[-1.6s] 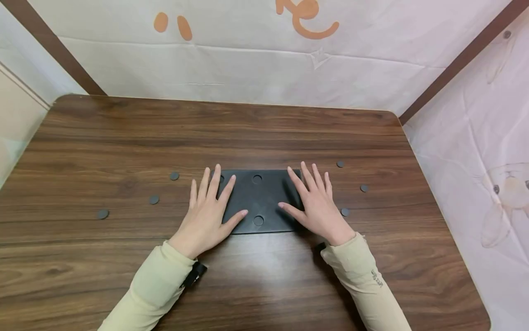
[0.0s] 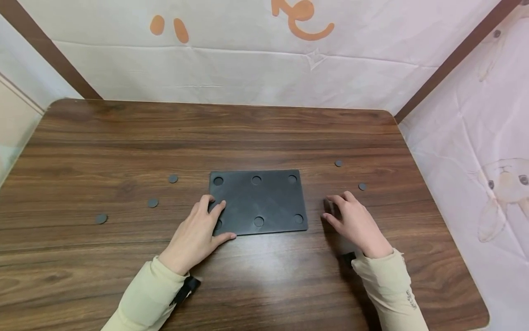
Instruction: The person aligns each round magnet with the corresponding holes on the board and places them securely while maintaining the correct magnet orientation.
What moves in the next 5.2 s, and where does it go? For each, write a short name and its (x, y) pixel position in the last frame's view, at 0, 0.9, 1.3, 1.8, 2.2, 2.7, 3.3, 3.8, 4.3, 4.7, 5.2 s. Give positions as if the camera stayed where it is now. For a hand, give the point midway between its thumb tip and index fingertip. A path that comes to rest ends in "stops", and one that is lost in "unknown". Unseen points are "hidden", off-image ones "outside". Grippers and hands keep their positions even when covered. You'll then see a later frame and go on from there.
small round dark gray magnet: hidden (343, 211) (341, 210) (338, 211) (329, 204) (310, 197) (299, 209) (294, 215) stops
right hand: (315, 207) (329, 212) (329, 211) (325, 213) (317, 206) (300, 198) (289, 207) (285, 214) stops

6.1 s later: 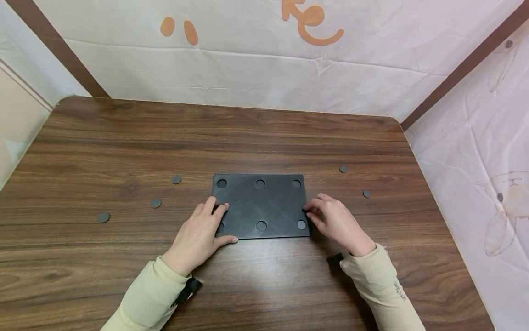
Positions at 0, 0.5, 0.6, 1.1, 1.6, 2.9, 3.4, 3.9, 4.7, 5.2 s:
small round dark gray magnet: (366, 194) (366, 194) (366, 194) hidden hidden (363, 196) (361, 196) (359, 197) (343, 191) (333, 188)
right hand: (296, 213) (313, 203) (317, 202) (327, 199) (335, 196) (350, 195) (348, 197) (348, 198) (333, 192) (324, 190)

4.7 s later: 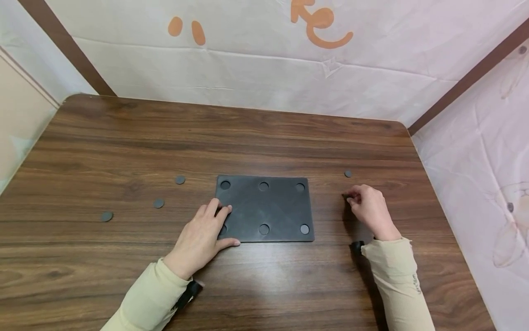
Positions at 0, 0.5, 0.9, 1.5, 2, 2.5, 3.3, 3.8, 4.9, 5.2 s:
small round dark gray magnet: (348, 196) (338, 193) (332, 190) (320, 187) (308, 184) (302, 185) (300, 187) (300, 187) hidden hidden
right hand: (337, 196) (328, 194) (322, 191) (309, 187) (299, 185) (294, 184) (292, 186) (289, 187) stops

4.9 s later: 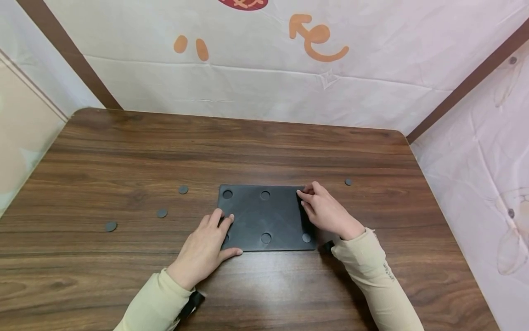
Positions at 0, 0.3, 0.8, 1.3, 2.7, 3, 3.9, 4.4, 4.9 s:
small round dark gray magnet: (348, 182) (348, 182) (348, 182) (348, 182) hidden hidden hidden hidden (331, 187)
right hand: (289, 197) (289, 197) (291, 197) (294, 191) (327, 185) (328, 185) (328, 186) (327, 185) (322, 187)

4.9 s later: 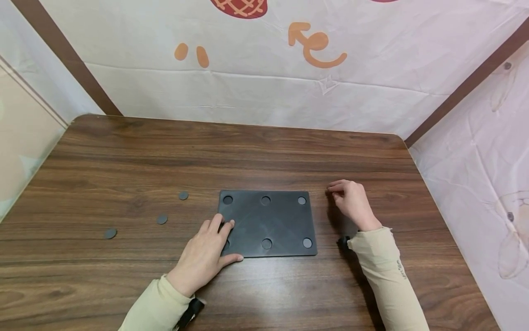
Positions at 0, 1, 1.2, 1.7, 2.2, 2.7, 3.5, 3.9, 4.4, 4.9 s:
small round dark gray magnet: (331, 191) (313, 189) (309, 188) (296, 188) (285, 190) (276, 192) (266, 197) (265, 199) (265, 199) hidden
right hand: (322, 191) (299, 190) (295, 189) (282, 191) (273, 192) (266, 191) (256, 196) (254, 197) (252, 201) (250, 204)

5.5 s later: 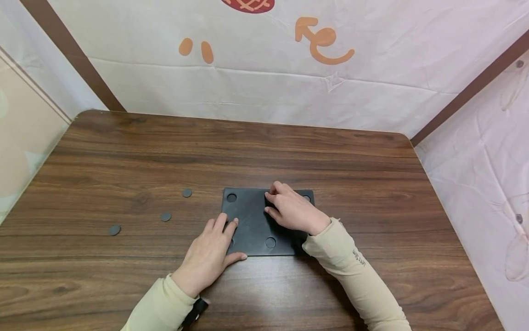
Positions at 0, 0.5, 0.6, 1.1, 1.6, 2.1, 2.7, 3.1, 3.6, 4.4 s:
left hand: (231, 239) (231, 239) (231, 239) (232, 239) (232, 238) (232, 239) (232, 239) (232, 238) (231, 236) (192, 205)
right hand: (255, 202) (256, 202) (257, 202) (264, 203) (276, 212) (285, 222) (287, 234) stops

